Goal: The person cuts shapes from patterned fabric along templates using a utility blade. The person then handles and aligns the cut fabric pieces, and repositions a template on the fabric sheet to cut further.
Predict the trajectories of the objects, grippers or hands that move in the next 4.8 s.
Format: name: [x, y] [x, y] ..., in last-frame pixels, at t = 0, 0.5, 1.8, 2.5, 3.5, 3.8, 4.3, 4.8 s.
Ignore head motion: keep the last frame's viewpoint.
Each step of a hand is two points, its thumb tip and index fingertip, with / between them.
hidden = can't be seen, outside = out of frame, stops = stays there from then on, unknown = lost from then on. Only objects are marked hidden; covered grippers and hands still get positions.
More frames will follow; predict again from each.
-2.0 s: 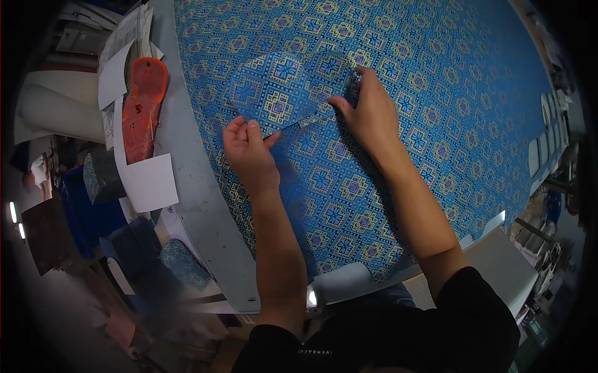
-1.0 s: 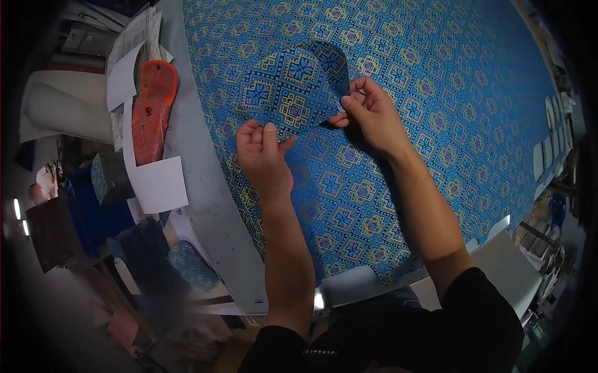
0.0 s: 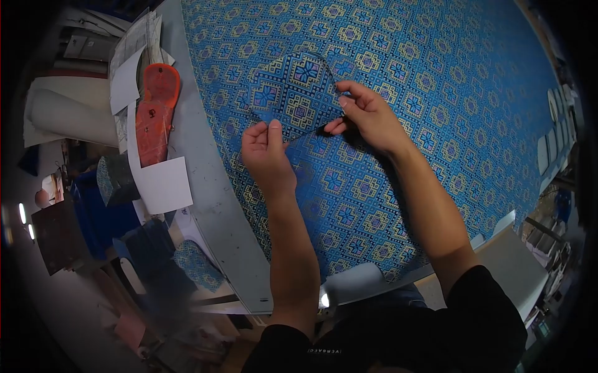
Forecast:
cut blue patterned fabric piece: [292, 96] [288, 119] stops
cut blue patterned fabric piece: [321, 86] hidden hidden hidden hidden [307, 104] [303, 101] hidden
left hand: [272, 121]/[267, 124] [265, 122]/[252, 108] [263, 122]/[251, 111] [261, 123]/[246, 113] stops
right hand: [338, 98]/[330, 86] [326, 116]/[317, 100] [326, 117]/[313, 91] [323, 120]/[314, 91] [326, 116]/[316, 99] [327, 120]/[314, 105] [328, 124]/[312, 109] [327, 120]/[312, 103]

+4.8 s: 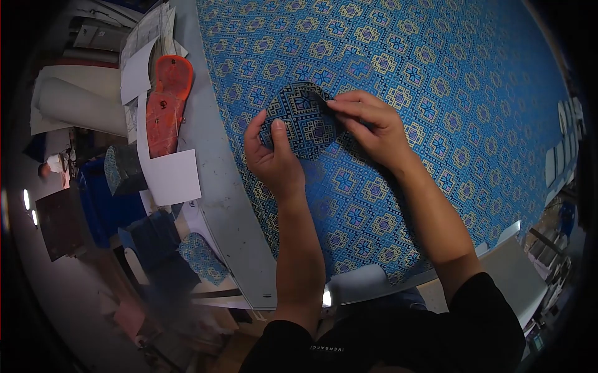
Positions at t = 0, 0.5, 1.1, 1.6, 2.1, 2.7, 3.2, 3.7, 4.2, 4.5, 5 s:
cut blue patterned fabric piece: [301, 120] [303, 120] [274, 133] [267, 134] [237, 242] [196, 262] [193, 282] hidden hidden hidden hidden
cut blue patterned fabric piece: hidden hidden [333, 96] [322, 91] [242, 242] [196, 262] [193, 282] hidden hidden hidden hidden
right hand: [342, 120]/[328, 103] [343, 116]/[333, 95] [350, 114]/[363, 68] [366, 85]/[367, 65] [296, 216]/[293, 203] [375, 274]/[371, 270] [409, 303]/[408, 303] [492, 307]/[493, 303] [533, 252]/[532, 246] [568, 186]/[568, 180] [560, 133]/[561, 124]

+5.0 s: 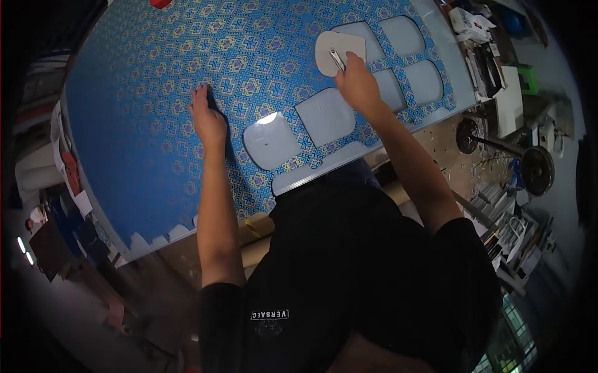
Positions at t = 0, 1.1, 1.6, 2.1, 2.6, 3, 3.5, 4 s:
beige rounded cardboard template: [339, 52] [345, 54] [265, 92] [269, 80] [219, 97] [286, 74] [294, 52] [300, 56]
metal utility blade: [337, 61] [385, 81] [301, 87] [357, 65] [361, 66] [362, 65] [361, 59] [339, 43]
left hand: [207, 109]/[205, 86] [241, 89]/[217, 80] [242, 116]/[215, 108] [292, 93]/[251, 72] [243, 101]/[203, 96] [288, 92]/[278, 67] [299, 77]/[277, 51] [296, 86]/[280, 60]
right hand: [338, 73]/[350, 57] [373, 86]/[377, 75] [297, 118]/[291, 89] [346, 89]/[349, 77] [351, 87]/[354, 75] [351, 87]/[354, 75] [347, 81]/[351, 67] [331, 67]/[330, 53]

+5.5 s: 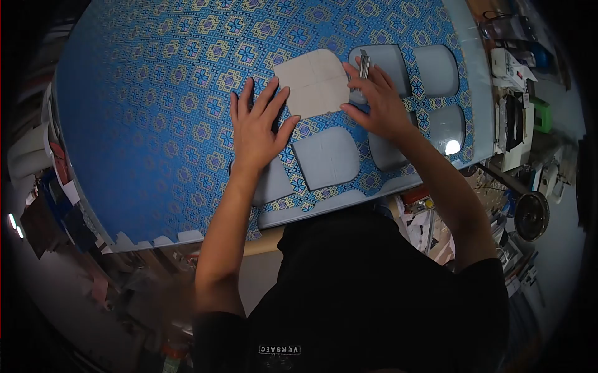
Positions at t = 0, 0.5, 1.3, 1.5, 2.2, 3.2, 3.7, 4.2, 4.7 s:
left hand: [297, 118]/[287, 90] [296, 121]/[287, 92] [297, 128]/[291, 100] stops

